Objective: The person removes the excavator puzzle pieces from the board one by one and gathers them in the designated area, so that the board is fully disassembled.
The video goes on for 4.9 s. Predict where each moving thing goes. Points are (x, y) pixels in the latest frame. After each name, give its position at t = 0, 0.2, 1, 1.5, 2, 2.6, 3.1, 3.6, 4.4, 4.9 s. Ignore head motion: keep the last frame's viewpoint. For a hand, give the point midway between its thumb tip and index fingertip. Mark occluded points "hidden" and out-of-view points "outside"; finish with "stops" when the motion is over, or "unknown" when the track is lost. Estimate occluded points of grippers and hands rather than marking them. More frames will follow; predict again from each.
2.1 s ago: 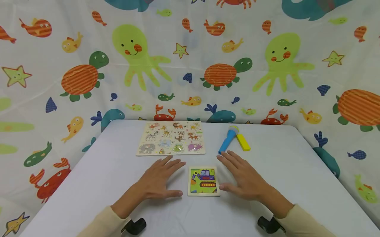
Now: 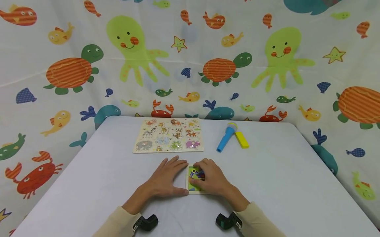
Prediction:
green jigsaw piece with excavator arm: (193, 170) (193, 170) (193, 170) (193, 170) (193, 170) (193, 170) (193, 170) (196, 167) (211, 166) (223, 166)
right hand: (188, 174) (188, 175) (187, 174) (188, 173) (188, 171) (189, 170) (189, 170) (193, 168) (209, 166) (221, 167)

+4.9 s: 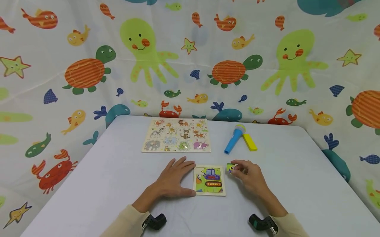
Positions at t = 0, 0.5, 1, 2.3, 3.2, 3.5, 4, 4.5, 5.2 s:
right hand: (229, 168) (232, 170) (232, 170) (232, 170) (235, 166) (231, 164) (218, 162) (206, 170) (205, 174)

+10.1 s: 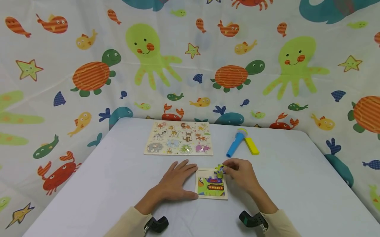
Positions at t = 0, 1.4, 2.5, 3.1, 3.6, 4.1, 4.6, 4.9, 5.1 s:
jigsaw piece with blue cab front: (220, 169) (249, 171) (250, 174) stops
right hand: (220, 167) (249, 167) (250, 171) (250, 173) (250, 173) (250, 172) (249, 168) (239, 170) (231, 172)

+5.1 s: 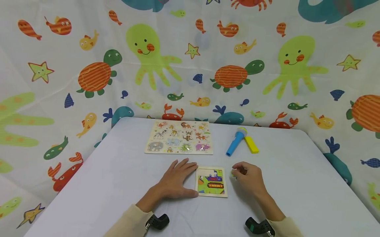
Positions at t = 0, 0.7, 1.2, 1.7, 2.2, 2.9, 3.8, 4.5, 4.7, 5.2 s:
green jigsaw corner piece with cab rear: (218, 172) (218, 172) (218, 172) (218, 172) (218, 171) (218, 172) (219, 171) (219, 171) (221, 171) (229, 168)
right hand: (230, 171) (213, 174) (213, 174) (213, 174) (213, 174) (213, 173) (216, 171) (215, 172) (216, 171) (225, 167)

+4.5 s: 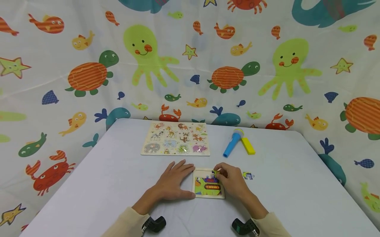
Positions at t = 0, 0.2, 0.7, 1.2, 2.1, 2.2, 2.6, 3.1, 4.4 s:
green jigsaw corner piece with cab rear: (217, 172) (218, 172) (227, 169) (237, 167) (255, 166) (256, 167) (260, 169) (261, 173) (261, 175)
right hand: (212, 173) (213, 172) (223, 168) (234, 165) (253, 162) (254, 163) (259, 165) (259, 170) (259, 172)

